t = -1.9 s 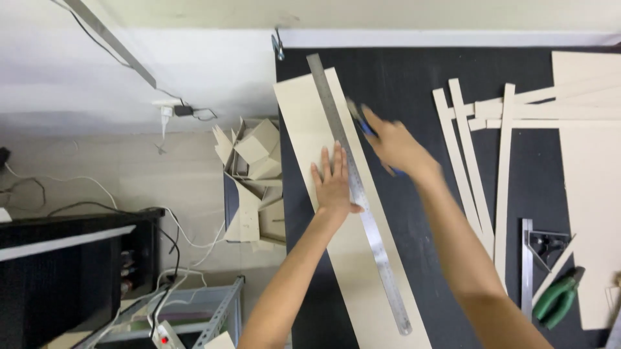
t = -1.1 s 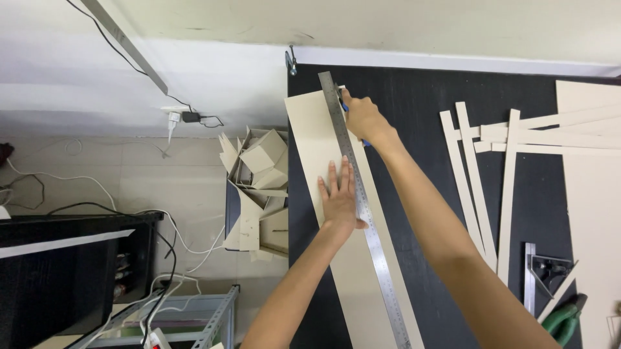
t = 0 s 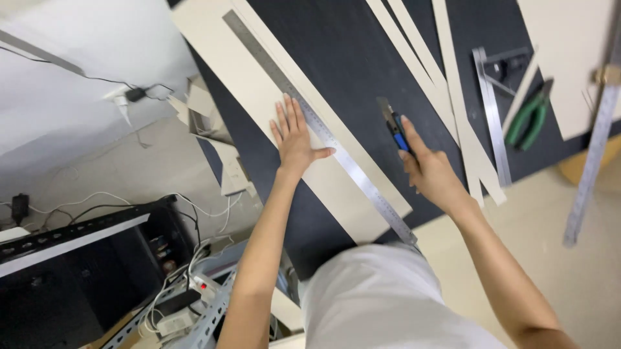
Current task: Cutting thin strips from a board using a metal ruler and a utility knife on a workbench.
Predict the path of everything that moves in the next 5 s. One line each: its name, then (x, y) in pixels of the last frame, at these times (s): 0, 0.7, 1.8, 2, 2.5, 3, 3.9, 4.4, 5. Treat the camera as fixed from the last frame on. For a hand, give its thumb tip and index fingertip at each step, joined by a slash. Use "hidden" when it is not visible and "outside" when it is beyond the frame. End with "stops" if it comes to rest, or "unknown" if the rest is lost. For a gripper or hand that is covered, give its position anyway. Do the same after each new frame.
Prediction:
blue and black utility knife: (397, 133) (421, 230) (421, 228) (421, 222) (345, 133) (432, 241) (424, 234) (339, 124) (423, 239)
long steel ruler: (318, 128) (347, 168) (353, 165) stops
left hand: (333, 157)/(295, 101) (363, 197)/(326, 146) (371, 193)/(333, 141) stops
right hand: (404, 157)/(403, 122) (430, 251)/(414, 225) (441, 253)/(414, 226) (443, 243)/(418, 219) (360, 153)/(344, 132) (452, 269)/(429, 244) (440, 258)/(412, 231) (354, 145)/(338, 120) (441, 264)/(421, 241)

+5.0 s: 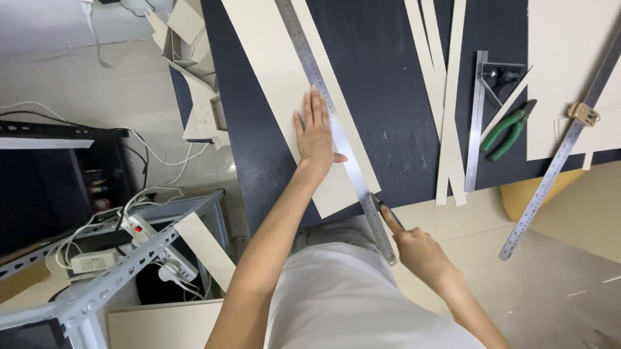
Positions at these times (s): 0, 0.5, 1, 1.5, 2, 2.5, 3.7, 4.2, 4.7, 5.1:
blue and black utility knife: (387, 212) (331, 75) (376, 189) (367, 115) (458, 142) (382, 189) outside (541, 117) (515, 113) (515, 113)
long beige board: (299, 87) (299, 87) (299, 87) (299, 87) (288, 84) (305, 83) (611, 91) (601, 73) (581, 59) (581, 59)
thin beige board strip: hidden hidden hidden (320, 39) (399, 53) (412, 57) stops
left hand: (343, 162)/(322, 98) (344, 163)/(321, 98) (346, 160)/(321, 99) (346, 161)/(315, 103) (303, 141)/(278, 134) (310, 131)/(293, 116) (491, 160)/(483, 140) unknown
right hand: (399, 238)/(385, 214) (338, 100)/(330, 69) (385, 214)/(372, 188) (362, 140)/(376, 136) (428, 161)/(439, 161) (382, 216)/(393, 201) (602, 190)/(611, 182) (546, 116)/(569, 107) outside outside

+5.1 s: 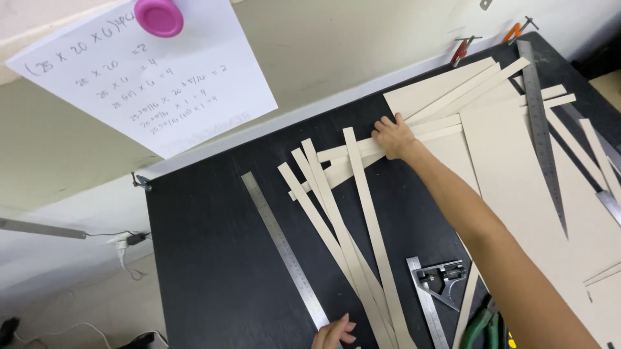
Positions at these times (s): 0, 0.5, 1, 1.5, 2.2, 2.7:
bunch of thin beige strips: (412, 131) (408, 132) (400, 87) (316, 216) (333, 260) (332, 266)
left hand: (360, 342)/(347, 314) (397, 270)/(395, 240) (363, 264)/(361, 256) (297, 276)/(308, 264) (320, 348)/(285, 315) outside/(293, 336)
right hand: (387, 148)/(376, 138) (374, 146)/(363, 141) (368, 93)/(360, 89) (291, 248)/(290, 255) (408, 337)/(414, 311) outside/(468, 335)

